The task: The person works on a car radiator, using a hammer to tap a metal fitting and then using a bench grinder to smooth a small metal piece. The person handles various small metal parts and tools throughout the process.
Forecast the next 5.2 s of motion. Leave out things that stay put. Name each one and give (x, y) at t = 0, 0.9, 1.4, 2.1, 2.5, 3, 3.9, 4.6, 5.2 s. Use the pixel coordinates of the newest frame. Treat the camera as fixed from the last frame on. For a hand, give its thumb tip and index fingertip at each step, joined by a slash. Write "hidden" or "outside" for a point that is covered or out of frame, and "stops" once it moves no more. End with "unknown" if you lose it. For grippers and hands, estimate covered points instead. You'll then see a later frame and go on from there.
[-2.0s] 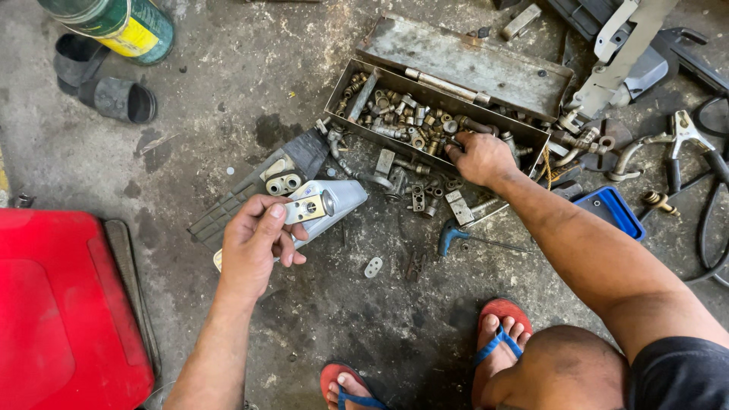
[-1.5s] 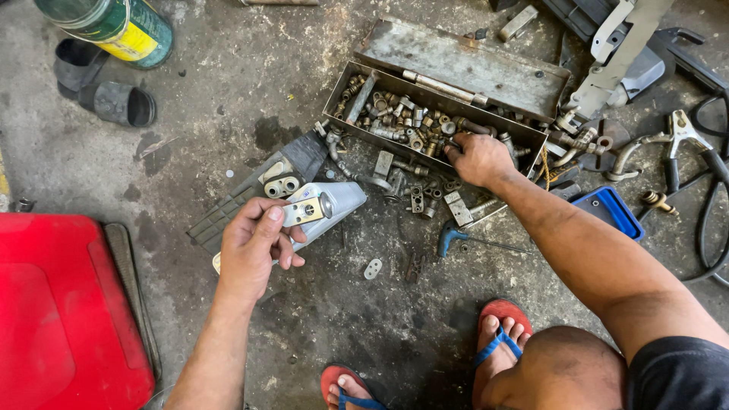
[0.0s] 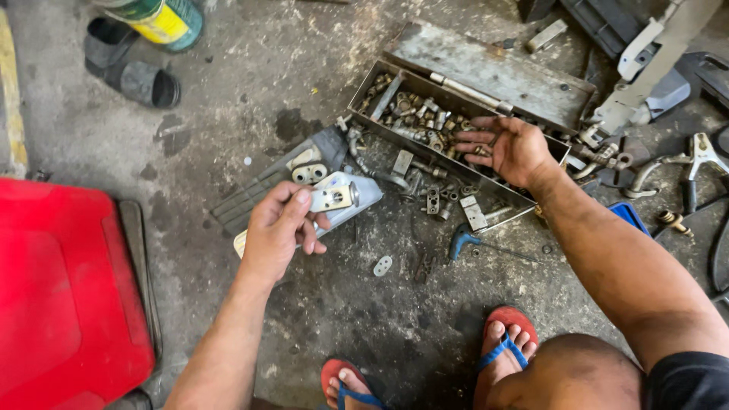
silver expansion valve block: (333, 198) (343, 189) (350, 187) (354, 183) (328, 174) (346, 180) (325, 191) (314, 181) (320, 184)
long thin dark bolt: hidden hidden hidden (373, 262) (303, 204) hidden hidden hidden (304, 184)
left hand: (303, 193)/(315, 199) (307, 190)/(319, 194) (310, 195)/(323, 195) (305, 190)/(325, 195) (299, 179)/(321, 184) (298, 182)/(323, 184) (297, 268)/(261, 204) (284, 245)/(255, 195) (275, 228)/(240, 185)
right hand: (501, 113)/(469, 119) (396, 239)/(390, 234) (365, 239)/(358, 233) (380, 276)/(385, 278) (295, 224)/(309, 189) (397, 142)/(424, 123) (323, 223)/(330, 194) (319, 211)/(322, 176) (315, 198)/(300, 169)

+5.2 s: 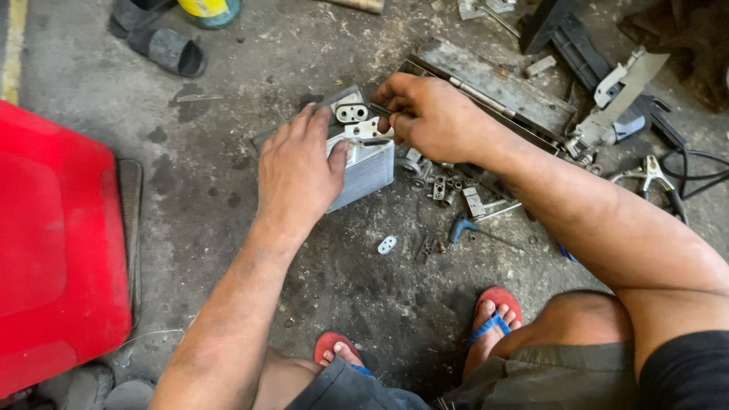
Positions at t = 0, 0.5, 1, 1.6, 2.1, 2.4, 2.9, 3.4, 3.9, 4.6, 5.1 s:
long thin dark bolt: (382, 110) (385, 133) (384, 115) (386, 127) (386, 107) hidden hidden hidden hidden hidden hidden
second long thin bolt: hidden (356, 129) (346, 118) (346, 120) (369, 117) hidden hidden hidden hidden hidden hidden
left hand: (344, 150)/(322, 107) (358, 136)/(347, 122) (336, 124)/(332, 110) (345, 128)/(344, 104) (373, 137)/(367, 105) (368, 197)/(348, 163) (553, 316)/(513, 251) unknown
right hand: (391, 122)/(378, 99) (386, 129)/(372, 115) (392, 107)/(375, 100) (392, 109)/(378, 99) (383, 116)/(377, 107) (390, 138)/(379, 130) outside unknown

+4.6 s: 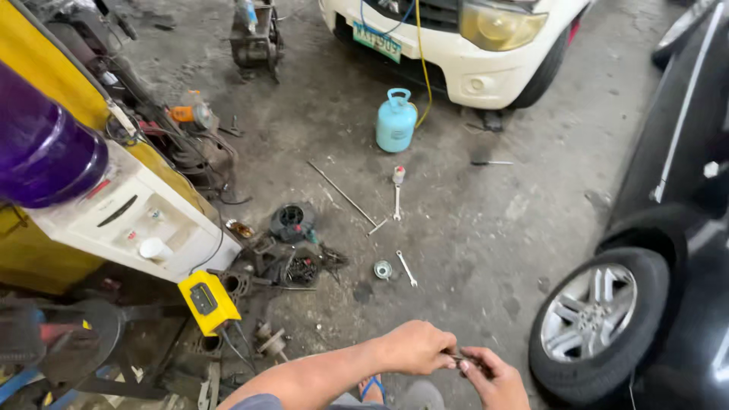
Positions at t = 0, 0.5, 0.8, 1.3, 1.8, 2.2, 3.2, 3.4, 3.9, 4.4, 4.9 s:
long thin dark bolt: (466, 360) (418, 185) (393, 121) (354, 35) outside outside outside outside outside outside (150, 75)
second long thin bolt: (452, 355) (405, 178) (383, 130) (343, 15) outside outside hidden hidden hidden hidden hidden
left hand: (453, 369)/(449, 359) (409, 178)/(407, 177) (387, 131)/(386, 130) (347, 13)/(346, 17) outside outside outside outside outside (167, 12)/(170, 19) (187, 99)/(191, 102)
right hand: (467, 368)/(466, 357) (417, 188)/(415, 184) (396, 122)/(393, 123) (355, 37)/(354, 37) outside outside outside outside outside outside (150, 76)/(152, 76)

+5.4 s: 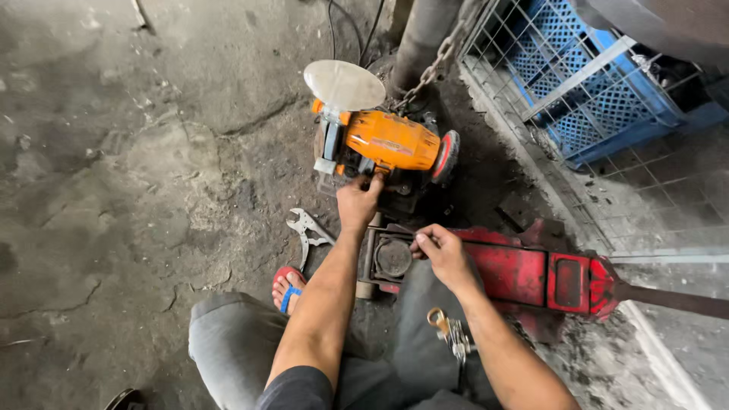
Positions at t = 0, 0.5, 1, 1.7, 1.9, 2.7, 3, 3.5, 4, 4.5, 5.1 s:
long thin dark bolt: (417, 238) (449, 228) (444, 219) (441, 193) (441, 192) stops
left hand: (380, 176)/(373, 181) (388, 188)/(378, 201) (444, 209)/(443, 215) (440, 197)/(443, 199) (441, 195)/(445, 197) (433, 192)/(436, 193) (440, 195)/(442, 199) (438, 193)/(439, 194) (443, 195)/(445, 198) (438, 192)/(440, 194) (443, 195)/(445, 197)
right hand: (420, 236)/(416, 241) (464, 234)/(458, 235) (444, 227)/(446, 221) (451, 199)/(453, 196) (450, 196)/(452, 194) (441, 192)/(443, 191) (447, 195)/(449, 195) (445, 191)/(444, 192) (449, 194)/(449, 195) (443, 189)/(440, 193) (448, 192)/(444, 194)

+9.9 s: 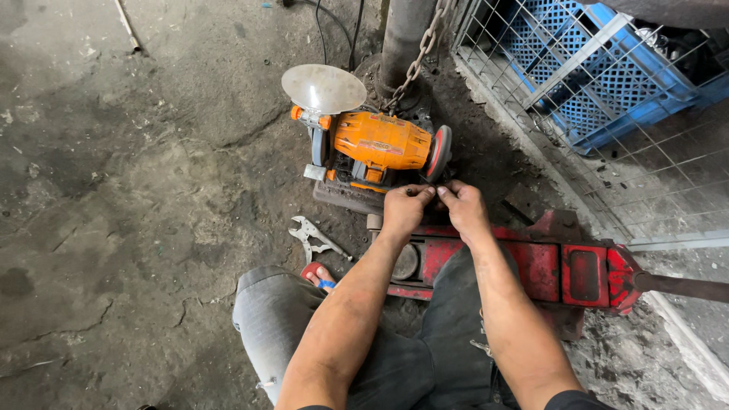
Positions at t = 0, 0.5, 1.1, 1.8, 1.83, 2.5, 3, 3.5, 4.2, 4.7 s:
left hand: (432, 190)/(433, 189) (435, 191)/(437, 194) (429, 189)/(430, 186) (424, 184)/(423, 190) (424, 184)/(423, 190) (409, 178)/(413, 188) (402, 177)/(407, 186) (402, 176)/(409, 187) (407, 175)/(412, 191) (418, 174)/(421, 191)
right hand: (440, 188)/(435, 193) (444, 201)/(441, 197) (435, 188)/(432, 191) (448, 189)/(447, 185) (449, 187)/(447, 183) (444, 182)/(441, 180) (437, 185)/(437, 184) (439, 185)/(436, 185) (442, 184)/(439, 186) (454, 184)/(451, 185)

